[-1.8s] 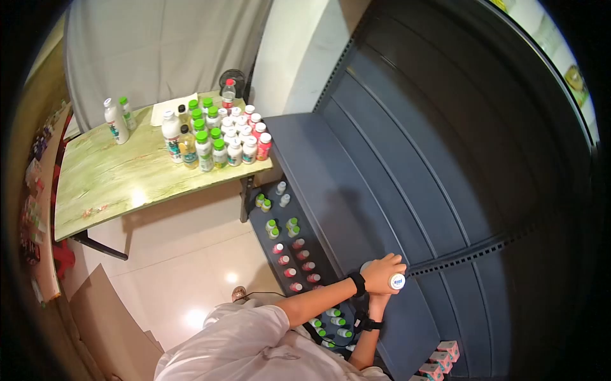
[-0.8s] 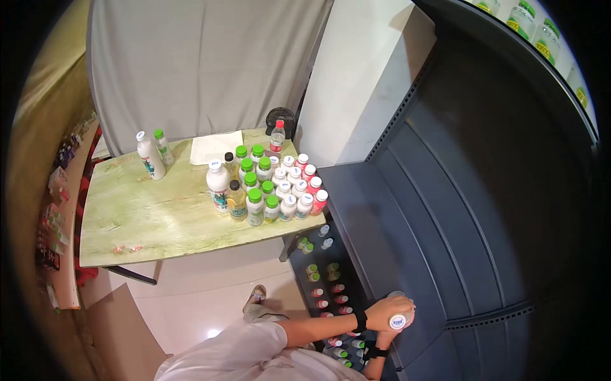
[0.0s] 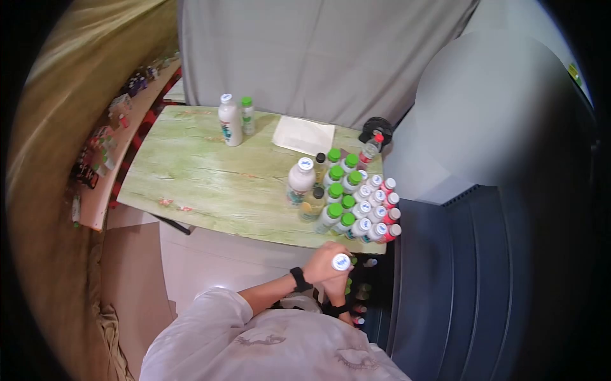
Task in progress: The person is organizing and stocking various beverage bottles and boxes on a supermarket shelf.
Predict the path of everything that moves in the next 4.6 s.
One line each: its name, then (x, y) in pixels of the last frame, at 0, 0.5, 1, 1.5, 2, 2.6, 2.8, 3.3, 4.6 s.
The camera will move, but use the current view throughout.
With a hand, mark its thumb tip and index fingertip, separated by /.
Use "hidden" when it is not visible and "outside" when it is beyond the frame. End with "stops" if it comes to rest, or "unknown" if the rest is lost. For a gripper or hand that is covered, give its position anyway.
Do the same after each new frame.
large white coconut drink bottle: (337, 265) (280, 228) (283, 210) (282, 202) stops
left hand: (347, 269)/(348, 257) (293, 224)/(286, 212) (293, 207)/(290, 196) (293, 198)/(289, 187) (295, 199)/(293, 186) (290, 199)/(293, 190) stops
right hand: (315, 271)/(337, 254) (269, 241)/(286, 215) (269, 226)/(293, 204) (268, 216)/(294, 196) (268, 217)/(293, 197) (271, 217)/(294, 195) (271, 218)/(294, 196) (274, 216)/(298, 198) (267, 213)/(297, 198)

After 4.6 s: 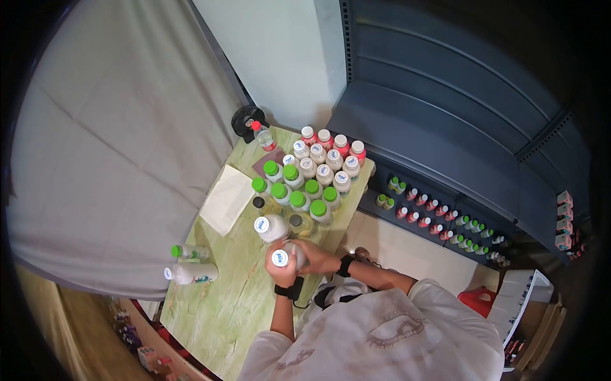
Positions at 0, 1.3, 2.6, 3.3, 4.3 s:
large white coconut drink bottle: (273, 228) (273, 229) (256, 247) (255, 236) (251, 226)
left hand: (292, 252)/(284, 245) (274, 229)/(265, 218) (247, 245)/(237, 240) (243, 226)/(237, 224) (247, 213)/(242, 212)
right hand: (297, 274)/(291, 240) (283, 275)/(280, 248) (282, 272)/(277, 251) stops

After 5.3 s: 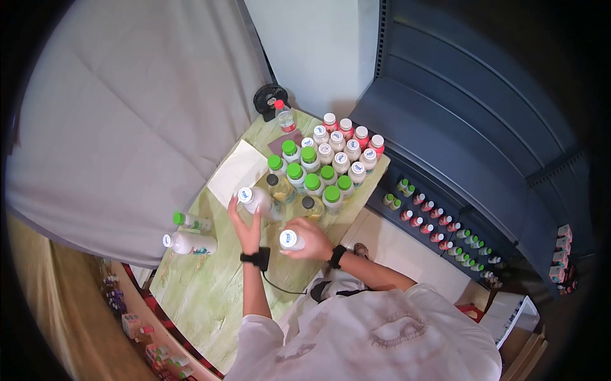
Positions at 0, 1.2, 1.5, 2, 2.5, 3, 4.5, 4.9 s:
large white coconut drink bottle: (293, 241) (294, 244) (295, 247) (296, 254) (333, 252) (414, 222) (398, 95) (377, 87)
left hand: (258, 210)/(238, 198) (298, 256)/(276, 230) (293, 263)/(278, 235) (304, 262)/(286, 237) (335, 261)/(319, 238) (415, 235)/(394, 207) (412, 135)/(389, 115) (399, 126)/(374, 110)
right hand: (286, 252)/(284, 229) (293, 255)/(291, 227) (303, 262)/(302, 236) (290, 269)/(295, 239) (328, 270)/(334, 237) (414, 242)/(417, 203) (395, 97)/(399, 79) (373, 89)/(378, 73)

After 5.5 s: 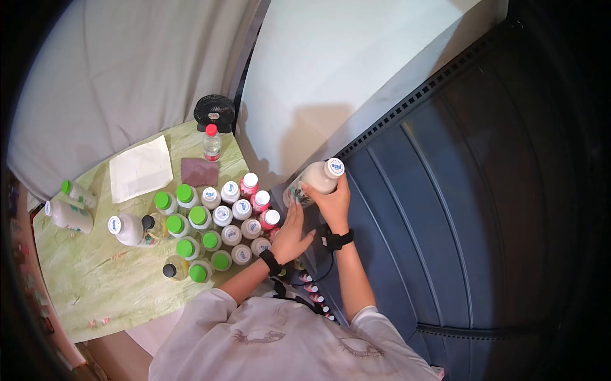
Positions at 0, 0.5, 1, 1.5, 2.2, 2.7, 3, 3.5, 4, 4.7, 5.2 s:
large white coconut drink bottle: (312, 185) (318, 180) (342, 168) (348, 165) stops
left hand: (313, 233)/(297, 202) (320, 226)/(305, 198) (342, 208)/(328, 182) (348, 207)/(336, 179) (340, 231)/(331, 203) (342, 287)/(344, 269) (328, 313)/(329, 298) (265, 330)/(267, 318) (166, 287)/(165, 272) (132, 266)/(114, 240) (134, 264)/(112, 236)
right hand: (305, 184)/(326, 167) (312, 181)/(330, 165) (340, 165)/(357, 152) (346, 162)/(365, 151) (345, 172)/(372, 153) (350, 248)/(361, 230) (342, 291)/(346, 278) (291, 316)/(289, 306) (216, 300)/(216, 285) (115, 229)/(128, 201) (113, 246)/(126, 223)

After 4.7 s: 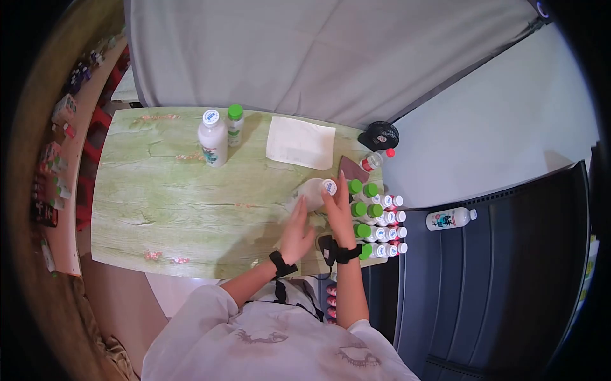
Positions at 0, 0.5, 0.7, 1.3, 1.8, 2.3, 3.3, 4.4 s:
large white coconut drink bottle: (311, 194) (309, 201) (308, 205) (303, 212) (302, 225) (318, 268) (388, 311) (442, 265)
left hand: (310, 228)/(303, 197) (310, 226)/(298, 192) (308, 224)/(295, 186) (305, 229)/(302, 195) (309, 241)/(302, 211) (318, 277)/(322, 257) (391, 325)/(395, 305) (444, 275)/(452, 254)
right hand: (323, 190)/(339, 174) (315, 204)/(327, 190) (308, 221)/(320, 205) (294, 226)/(315, 200) (298, 242)/(321, 218) (313, 283)/(336, 262) (387, 323)/(406, 309) (438, 270)/(450, 262)

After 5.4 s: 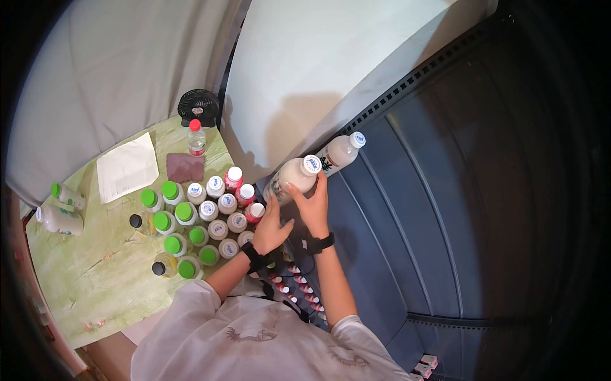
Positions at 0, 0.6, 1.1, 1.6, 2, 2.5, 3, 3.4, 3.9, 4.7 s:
left hand: (292, 222)/(272, 194) (296, 218)/(276, 188) (295, 219)/(277, 189) (291, 222)/(279, 192) (292, 217)/(280, 186) (303, 195)/(290, 159) (304, 196)/(291, 164) (305, 198)/(290, 164) (290, 252)/(283, 223) (229, 324)/(227, 312)
right hand: (289, 186)/(312, 165) (295, 179)/(318, 161) (327, 169)/(352, 157) (329, 153)/(357, 141) (331, 151)/(360, 141) (332, 154)/(367, 143) (339, 191)/(359, 182) (344, 217)/(359, 209) (346, 258)/(353, 249) (281, 302)/(279, 295)

